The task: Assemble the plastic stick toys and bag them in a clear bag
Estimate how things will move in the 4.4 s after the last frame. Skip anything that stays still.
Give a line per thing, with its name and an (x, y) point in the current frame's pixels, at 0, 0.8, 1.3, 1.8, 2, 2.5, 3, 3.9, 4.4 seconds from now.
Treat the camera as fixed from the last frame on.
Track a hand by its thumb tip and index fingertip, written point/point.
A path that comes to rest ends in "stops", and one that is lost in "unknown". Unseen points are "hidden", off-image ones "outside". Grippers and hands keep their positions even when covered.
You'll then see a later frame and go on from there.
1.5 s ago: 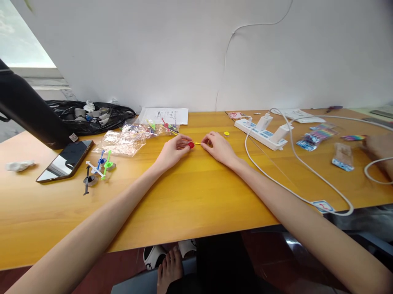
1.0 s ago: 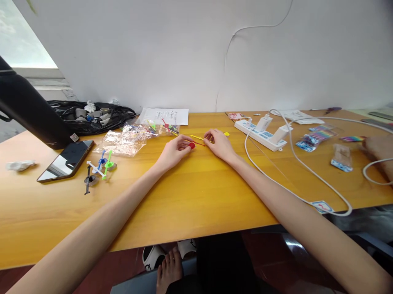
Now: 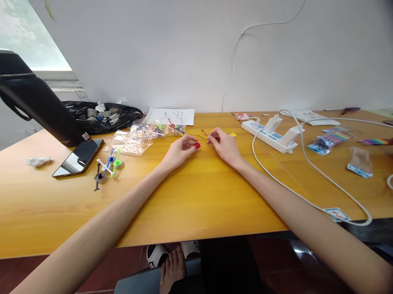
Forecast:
red plastic stick: (206, 135) (196, 143) (193, 145) (192, 145) (193, 145) (199, 146) stops
right hand: (208, 137)/(208, 138) (199, 143)/(200, 143) (198, 144)/(199, 145) (198, 145)/(200, 146) (198, 146)/(201, 145) (199, 148)/(196, 145) (198, 149)/(196, 146) (197, 147)/(193, 143) (196, 150)/(196, 146)

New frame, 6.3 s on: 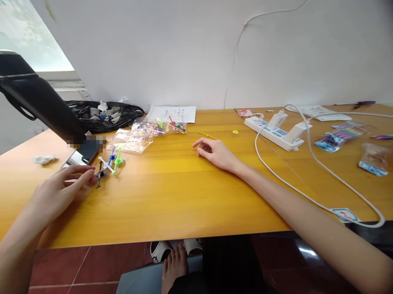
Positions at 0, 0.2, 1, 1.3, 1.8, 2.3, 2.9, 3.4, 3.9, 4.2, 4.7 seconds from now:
yellow plastic stick: (207, 135) (207, 135) (208, 135) (207, 134) (196, 137) (188, 140) (191, 140) (200, 129) (191, 140) stops
yellow plastic disc base: (235, 131) (235, 131) (235, 131) (235, 131) (235, 131) (220, 139) (199, 150) (199, 152) (191, 139) stops
left hand: (92, 170)/(91, 172) (94, 157)/(89, 161) (193, 149)/(190, 151) (193, 149)/(190, 151) (196, 146)/(194, 150) (192, 134)/(192, 144) (197, 138)/(194, 143) (203, 156)/(202, 150) (196, 144)/(196, 138) stops
right hand: (198, 150)/(194, 149) (203, 145)/(198, 146) (217, 140)/(214, 137) (218, 139)/(215, 139) (208, 142)/(207, 143) (226, 136)/(223, 133) (196, 156)/(195, 152) (204, 135)/(203, 142) (200, 144)/(199, 150) stops

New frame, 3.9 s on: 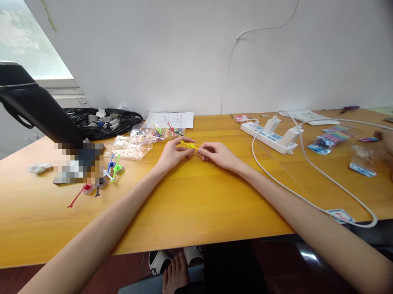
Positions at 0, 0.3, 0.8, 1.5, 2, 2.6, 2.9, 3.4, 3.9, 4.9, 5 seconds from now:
yellow plastic disc base: (190, 145) (190, 145) (191, 146) (192, 147) (193, 149) (192, 148) (193, 148) (196, 150) (197, 150) hidden hidden
left hand: (195, 150)/(194, 143) (195, 151)/(195, 143) (194, 151)/(197, 143) (188, 147)/(196, 141) (193, 145)/(196, 143) (190, 141)/(194, 141) (190, 140)/(195, 140) (197, 151)/(196, 144) stops

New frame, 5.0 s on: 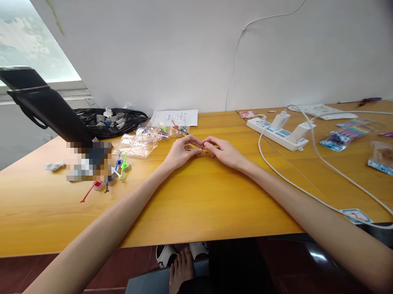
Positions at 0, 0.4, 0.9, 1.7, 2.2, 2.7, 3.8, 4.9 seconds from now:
yellow plastic stick: (196, 148) (196, 147) (194, 143) (197, 146) (196, 147) (196, 148) (189, 144) (132, 158)
yellow plastic disc base: hidden hidden (200, 146) (199, 148) (198, 148) (198, 149) (188, 143) hidden
left hand: (204, 150)/(202, 146) (205, 149)/(202, 146) (203, 146)/(199, 138) (204, 146)/(199, 142) (201, 143)/(200, 142) (201, 142)/(197, 138) (194, 138)/(189, 131) (139, 153)/(137, 147)
right hand: (205, 144)/(201, 147) (204, 144)/(201, 147) (203, 150)/(202, 151) (201, 154)/(202, 156) (201, 153)/(202, 156) (202, 153)/(202, 157) stops

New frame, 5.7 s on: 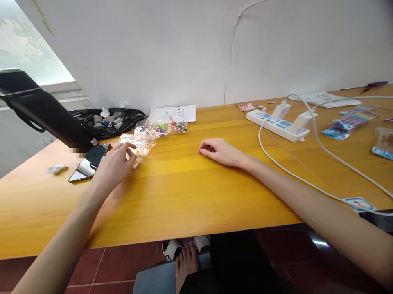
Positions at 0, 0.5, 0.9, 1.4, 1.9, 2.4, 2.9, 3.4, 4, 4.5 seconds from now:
clear plastic bag: (140, 144) (140, 144) (140, 144) (140, 144) (127, 145) (126, 146) (129, 147) (160, 150) (173, 155) (186, 147)
left hand: (135, 154)/(138, 152) (181, 135)/(183, 135) (188, 147)/(190, 144) (180, 143)/(178, 135) (162, 141)/(158, 134) (160, 143)/(160, 142) (158, 141)/(163, 140) (183, 138)/(187, 141) (202, 146)/(206, 145) (201, 161)/(199, 126)
right hand: (202, 152)/(201, 154) (202, 149)/(202, 152) (205, 146)/(204, 149) (206, 145)/(205, 148) (205, 145)/(205, 148) (206, 146)/(205, 149) (205, 146)/(205, 149) (204, 147)/(204, 150) (200, 150)/(198, 138) (206, 138)/(207, 129)

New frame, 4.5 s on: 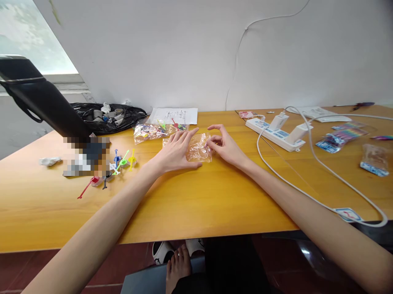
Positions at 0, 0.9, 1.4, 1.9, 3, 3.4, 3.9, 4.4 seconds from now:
yellow plastic stick: (132, 159) (132, 159) (132, 159) (132, 159) (132, 159) (132, 159) (140, 152) (146, 146)
yellow plastic disc base: (133, 161) (133, 161) (133, 161) (133, 161) (133, 161) (133, 161) (140, 155) (145, 151)
clear plastic bag: (193, 148) (192, 147) (192, 146) (193, 146) (189, 137) (195, 135) (197, 133) (199, 136)
left hand: (201, 164)/(201, 129) (200, 158)/(201, 129) (201, 158)/(203, 129) (197, 158)/(199, 128) (197, 143)/(190, 125) (197, 148)/(190, 124) (195, 145)/(189, 124) (197, 147)/(190, 127)
right hand: (207, 141)/(209, 132) (207, 142)/(204, 142) (207, 145)/(204, 142) (208, 142)/(206, 142) (212, 135)/(210, 137) (223, 122)/(221, 123) unknown

